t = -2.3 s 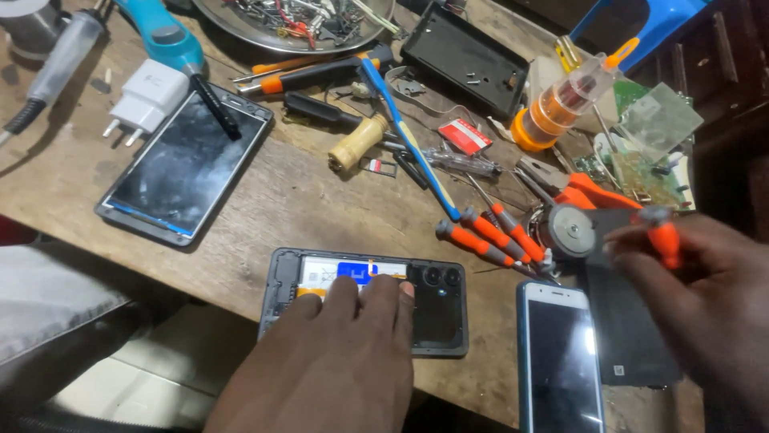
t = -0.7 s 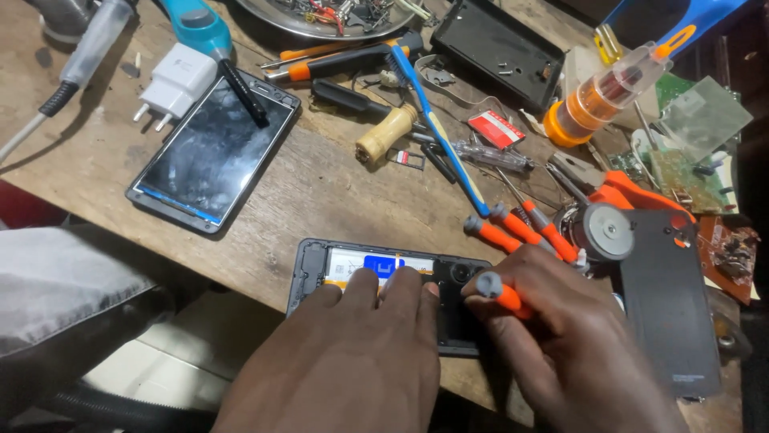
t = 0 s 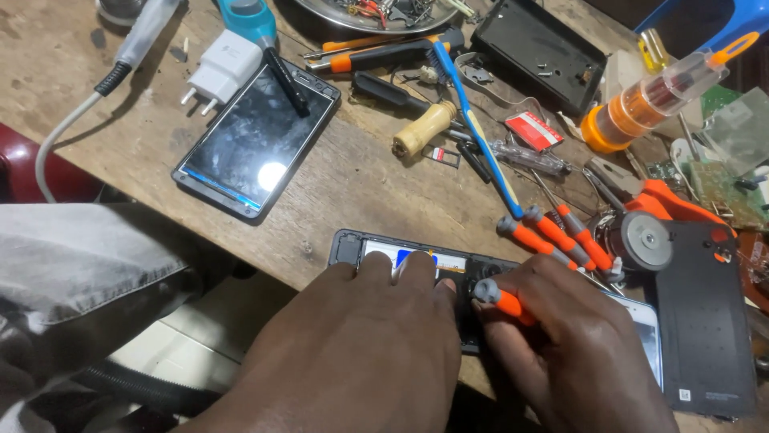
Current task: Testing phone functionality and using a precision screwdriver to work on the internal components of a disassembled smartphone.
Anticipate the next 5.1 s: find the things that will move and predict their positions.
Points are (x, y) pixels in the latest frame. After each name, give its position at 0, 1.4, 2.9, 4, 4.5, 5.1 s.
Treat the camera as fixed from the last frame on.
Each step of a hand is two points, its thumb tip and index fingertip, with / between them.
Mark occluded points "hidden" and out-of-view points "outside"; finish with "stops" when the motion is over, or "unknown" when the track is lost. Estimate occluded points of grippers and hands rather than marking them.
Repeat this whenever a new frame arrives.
orange and grey precision screwdriver: (508, 304) (509, 311) (698, 294) (744, 305) (755, 299) (761, 304)
left hand: (435, 331)/(427, 324) (423, 337)/(423, 319) (416, 348)/(432, 299) (439, 367)/(428, 347) (515, 431)/(483, 409) outside
right hand: (495, 315)/(484, 303) (493, 310)/(483, 308) (631, 341)/(652, 302) (656, 343)/(706, 331) (667, 324)/(700, 327) (679, 322)/(690, 325)

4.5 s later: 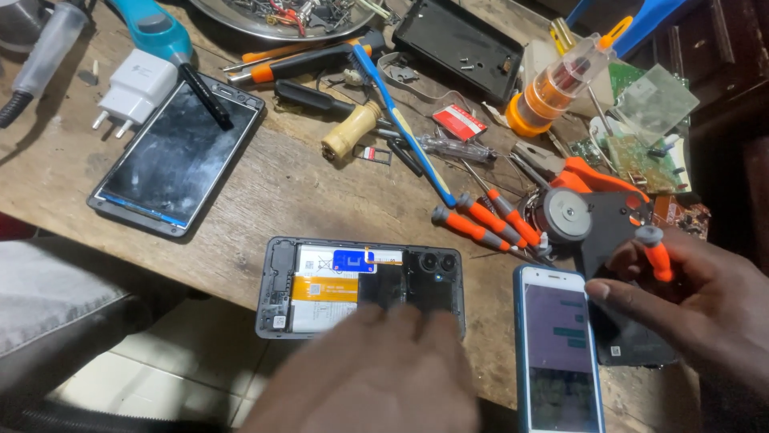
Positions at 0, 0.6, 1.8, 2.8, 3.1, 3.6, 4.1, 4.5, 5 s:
orange and grey precision screwdriver: (657, 257) (661, 262) (630, 268) (653, 242) (539, 278) (494, 286) (490, 280) (485, 282) (484, 275)
left hand: (453, 410)/(427, 394) outside/(525, 403) outside/(552, 287) (450, 358)/(457, 327) (357, 305)/(355, 294) (381, 304)/(369, 310) (383, 306)/(374, 318) (382, 311)/(373, 324) (377, 315)/(369, 333)
right hand: (590, 290)/(617, 289) (598, 287)/(609, 288) (603, 263)/(597, 317) (612, 239)/(583, 279) (504, 276)/(520, 252) (455, 268)/(468, 281) (462, 264)/(489, 251) (457, 269)/(493, 246) (455, 253)/(492, 241)

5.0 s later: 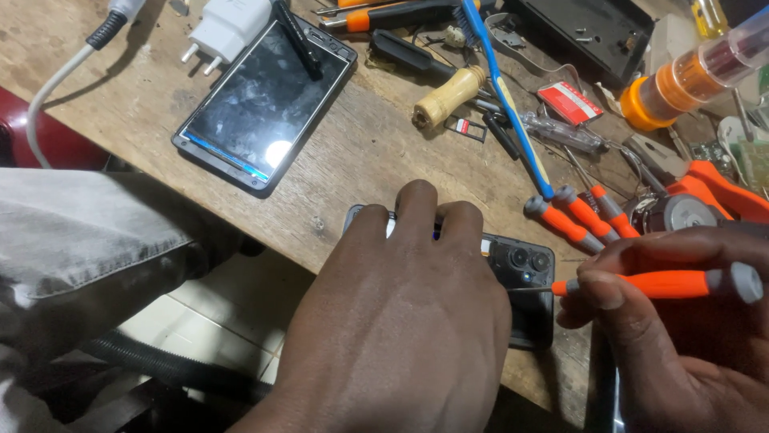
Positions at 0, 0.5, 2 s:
orange and grey precision screwdriver: (634, 285) (645, 269) (699, 273)
left hand: (478, 309)/(454, 325) (473, 306)/(454, 316) (580, 268)/(584, 290)
right hand: (597, 253)/(649, 245) (604, 239)/(656, 244) outside/(735, 252)

